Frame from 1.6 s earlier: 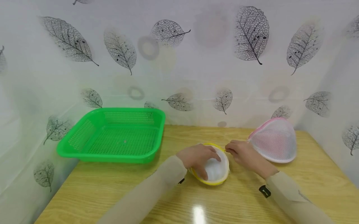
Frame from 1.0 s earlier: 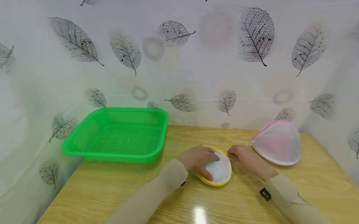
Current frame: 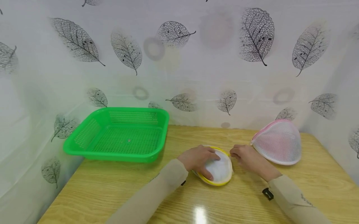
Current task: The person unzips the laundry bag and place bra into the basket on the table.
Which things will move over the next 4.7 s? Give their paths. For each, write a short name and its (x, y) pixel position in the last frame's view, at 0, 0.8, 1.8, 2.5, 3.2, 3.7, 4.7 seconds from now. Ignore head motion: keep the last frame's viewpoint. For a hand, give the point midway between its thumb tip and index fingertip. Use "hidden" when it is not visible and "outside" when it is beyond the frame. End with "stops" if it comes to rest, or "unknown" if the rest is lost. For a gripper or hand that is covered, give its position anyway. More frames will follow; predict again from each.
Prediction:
right hand: (233, 157) (233, 159) (235, 161) (234, 163) (236, 164) (235, 165) (237, 162)

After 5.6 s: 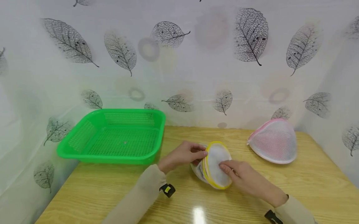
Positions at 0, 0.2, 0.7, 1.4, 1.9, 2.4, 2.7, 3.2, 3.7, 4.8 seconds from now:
white mesh laundry bag with yellow trim: (213, 166) (214, 170) (218, 172) (215, 170) (211, 168) (211, 168) (211, 168) (205, 174) (200, 170) (202, 175)
left hand: (208, 154) (216, 160) (223, 162) (197, 160) (189, 158) (188, 158) (189, 159) (192, 160) (190, 158) (189, 166)
right hand: (220, 168) (221, 164) (223, 168) (250, 163) (260, 164) (260, 164) (234, 161) (208, 168) (206, 164) (206, 173)

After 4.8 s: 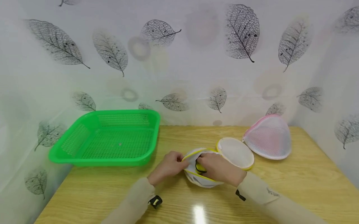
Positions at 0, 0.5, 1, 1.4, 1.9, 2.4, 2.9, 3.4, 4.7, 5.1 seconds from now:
white mesh laundry bag with yellow trim: (197, 174) (200, 176) (201, 171) (205, 171) (198, 165) (199, 163) (204, 165) (206, 165) (208, 168) (206, 172)
yellow bra with black straps: (200, 166) (203, 167) (203, 163) (202, 157) (202, 156) (205, 154) (206, 154) (207, 152) (211, 147) (207, 155)
left hand: (185, 166) (188, 167) (186, 160) (185, 162) (191, 158) (192, 157) (188, 160) (186, 161) (181, 161) (141, 160)
right hand: (201, 172) (203, 171) (200, 167) (204, 159) (205, 163) (206, 162) (211, 156) (216, 152) (224, 148) (219, 160)

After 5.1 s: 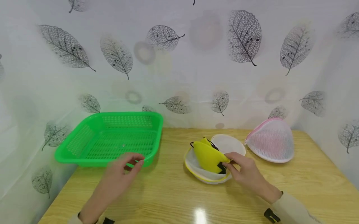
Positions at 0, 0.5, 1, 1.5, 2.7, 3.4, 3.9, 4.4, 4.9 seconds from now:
white mesh laundry bag with yellow trim: (209, 174) (203, 164) (205, 158) (202, 154) stops
yellow bra with black straps: (209, 156) (206, 147) (210, 137) (215, 126) (202, 131) (204, 137) (200, 134) (188, 123) (160, 122)
left hand: (145, 161) (122, 164) (119, 163) (119, 163) (119, 162) (119, 163) (119, 163) (119, 163) (122, 162)
right hand: (222, 161) (219, 154) (222, 142) (227, 132) (209, 133) (215, 138) (210, 132) (197, 124) (173, 123)

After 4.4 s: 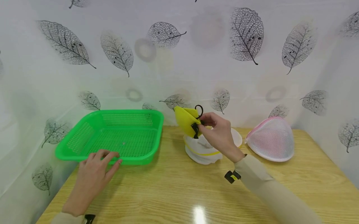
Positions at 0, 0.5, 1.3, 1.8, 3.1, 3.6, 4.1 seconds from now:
yellow bra with black straps: (188, 121) (161, 120) (136, 128) (137, 142) (136, 139) (140, 138) (140, 138)
right hand: (198, 123) (174, 121) (147, 127) (143, 138) (141, 139) (178, 134) (209, 147)

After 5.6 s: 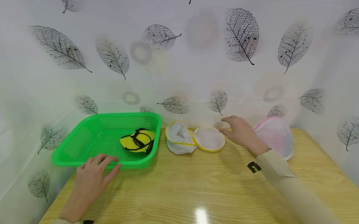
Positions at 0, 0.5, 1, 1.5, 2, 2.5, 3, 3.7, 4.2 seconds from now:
mesh laundry bag with pink trim: (274, 138) (274, 138) (269, 140) (263, 146) (239, 157) (220, 165) (208, 167) (195, 171) (195, 171)
left hand: (119, 163) (119, 164) (118, 164) (119, 164) (119, 163) (119, 163) (123, 164) (174, 178) (189, 181)
right hand: (221, 126) (268, 114) (278, 118) (268, 126) (246, 139) (227, 152) (216, 153) (207, 154) (207, 156)

